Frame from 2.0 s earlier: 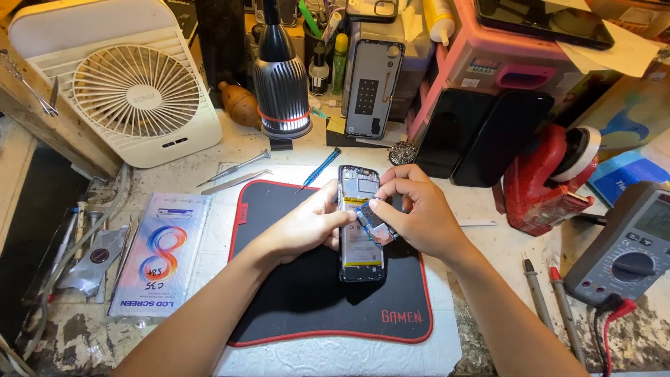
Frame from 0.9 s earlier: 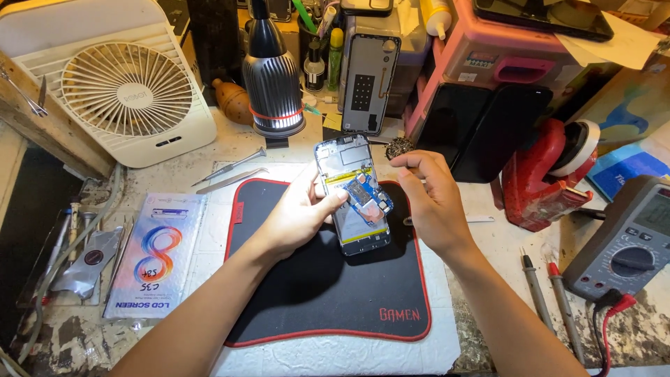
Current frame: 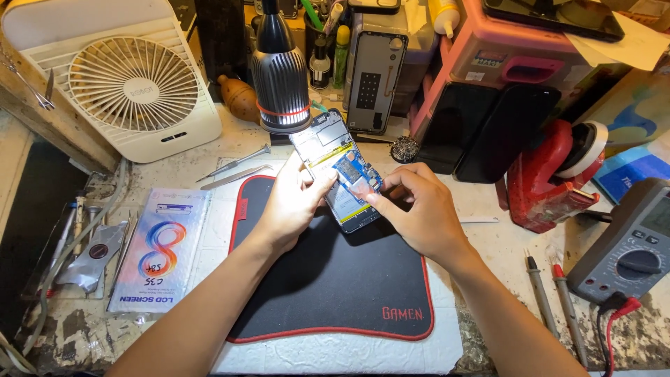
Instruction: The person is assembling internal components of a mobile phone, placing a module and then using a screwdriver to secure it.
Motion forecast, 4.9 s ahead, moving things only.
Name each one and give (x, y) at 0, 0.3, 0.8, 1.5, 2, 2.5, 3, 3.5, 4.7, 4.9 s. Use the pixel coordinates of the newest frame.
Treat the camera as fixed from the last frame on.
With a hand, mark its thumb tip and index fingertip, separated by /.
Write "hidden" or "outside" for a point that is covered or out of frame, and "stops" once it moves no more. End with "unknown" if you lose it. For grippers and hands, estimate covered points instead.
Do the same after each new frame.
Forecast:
opened phone chassis with battery: (337, 171) (340, 175) (344, 182) (351, 192) (360, 198) (357, 209) (357, 202) (353, 201) (350, 195) (349, 195)
blue phone motherboard with copper shield: (357, 175) (362, 173) (365, 175) (358, 202) (355, 211) (351, 208) (355, 207) (356, 145) (393, 117) (388, 121)
left hand: (338, 169)/(328, 143) (345, 171)/(334, 145) (352, 176)/(337, 147) (355, 193)/(352, 161) (359, 204)/(369, 163) (349, 203)/(361, 162) (353, 198)/(353, 161) (349, 193)/(349, 166) (345, 195)/(340, 145) (342, 195)/(337, 147)
right hand: (371, 199)/(381, 191) (378, 193)/(381, 191) (378, 194)/(384, 186) (353, 232)/(369, 218) (352, 233)/(368, 226) (356, 219)/(360, 214) (373, 200)/(368, 191) (381, 140)/(376, 139) (409, 138)/(404, 133) (407, 139)/(403, 132)

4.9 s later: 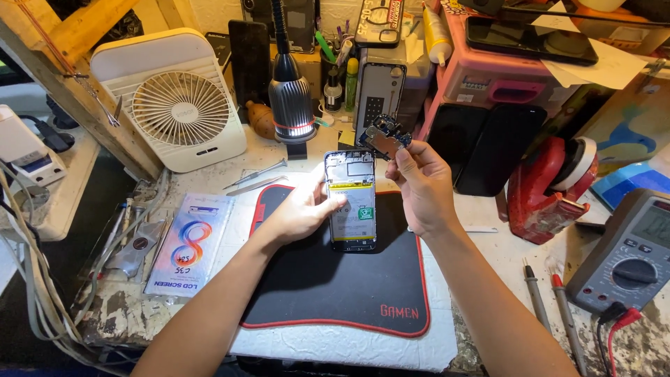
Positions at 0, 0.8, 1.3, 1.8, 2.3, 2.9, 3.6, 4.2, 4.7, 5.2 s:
blue phone motherboard with copper shield: (384, 137) (371, 143) (376, 137) (373, 141) (364, 151) (358, 158) (351, 164) stops
right hand: (401, 152)/(398, 147) (386, 158)/(386, 155) (392, 155)/(392, 152) (391, 156)/(389, 153) (386, 160)/(384, 157) (381, 164)/(377, 160) (377, 166)/(372, 164) (376, 170)/(370, 171) stops

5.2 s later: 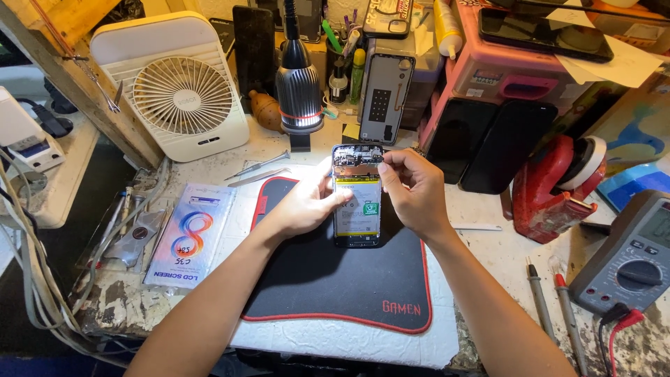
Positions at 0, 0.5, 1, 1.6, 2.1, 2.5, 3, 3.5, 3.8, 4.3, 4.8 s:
left hand: (358, 194)/(358, 152) (355, 188)/(358, 150) (350, 189)/(355, 153) (347, 175)/(358, 155) (345, 169)/(351, 155) (341, 168)/(355, 158) (343, 169)/(347, 155) (340, 170)/(345, 149) (347, 174)/(357, 152) (348, 174)/(358, 154) (340, 169)/(353, 154)

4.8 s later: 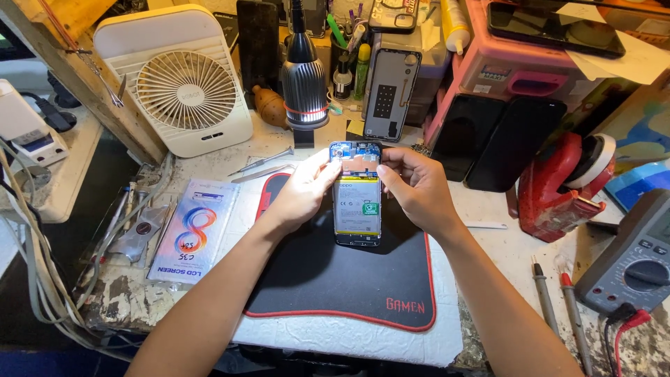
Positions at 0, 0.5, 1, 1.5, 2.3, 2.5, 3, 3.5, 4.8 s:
right hand: (379, 169)/(374, 159) (376, 170)/(373, 161) (383, 159)/(383, 155) (389, 158)/(386, 165) (386, 165)/(375, 158) (381, 165)/(375, 158) (386, 162)/(383, 157) (375, 167)/(375, 152) (379, 165)/(369, 158)

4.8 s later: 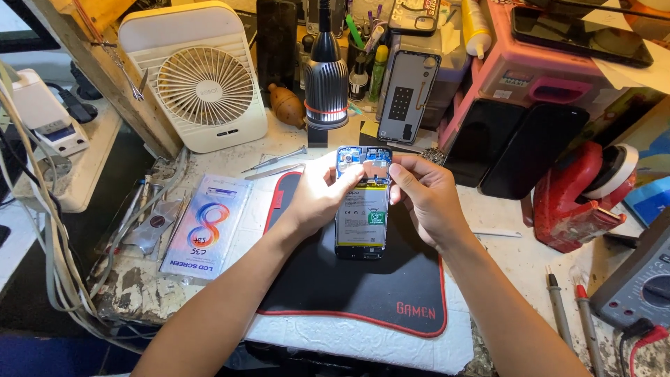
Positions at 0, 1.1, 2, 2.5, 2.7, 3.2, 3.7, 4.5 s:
opened phone chassis with battery: (362, 203) (362, 203) (367, 201) (367, 201) (369, 202) (372, 200) (375, 200) (377, 205)
blue phone motherboard with copper shield: (364, 164) (365, 165) (368, 164) (370, 164) (373, 165) (374, 165) (378, 167) (384, 171)
left hand: (362, 168)/(368, 163) (361, 168)/(366, 168) (360, 168)/(366, 149) (362, 168)/(367, 149) (364, 171)/(369, 150) (367, 172)/(371, 148) (366, 174)/(375, 148) (368, 182)/(367, 153)
right hand: (394, 168)/(384, 161) (388, 172)/(387, 171) (398, 170)/(386, 169) (396, 168)/(384, 168) (398, 167)/(388, 171) (403, 162)/(392, 161) (402, 163)/(394, 159) (410, 166)/(402, 164)

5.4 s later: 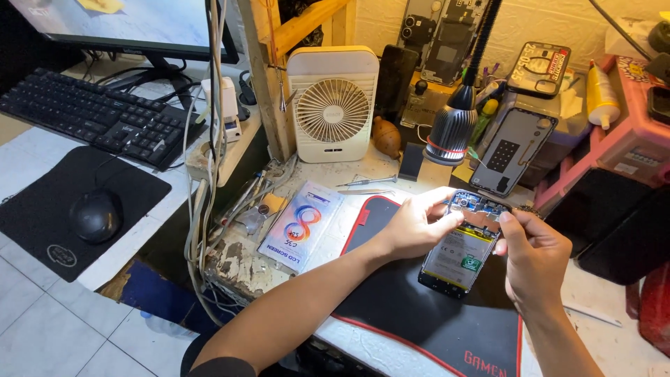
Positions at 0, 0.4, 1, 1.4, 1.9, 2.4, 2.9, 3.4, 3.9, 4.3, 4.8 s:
opened phone chassis with battery: (463, 243) (463, 246) (458, 245) (459, 244) (455, 246) (451, 242) (429, 217) stops
blue phone motherboard with copper shield: (476, 212) (478, 214) (472, 213) (473, 213) (471, 213) (466, 210) (436, 182) (436, 184) (438, 186) stops
left hand: (461, 215)/(465, 211) (461, 218)/(466, 199) (465, 217)/(463, 212) (466, 220)/(470, 210) (464, 217)/(467, 209) (460, 213)/(461, 199) (440, 183)/(435, 175) (441, 185)/(439, 175) (444, 188)/(443, 179) (447, 185)/(445, 179) (443, 178)/(447, 176)
right hand: (506, 215)/(494, 218) (506, 216)/(499, 225) (498, 215)/(489, 220) (504, 215)/(493, 220) (499, 216)/(487, 221) (486, 215)/(477, 210) (443, 238)/(447, 218) (434, 247)/(438, 250) (432, 245)/(435, 256) stops

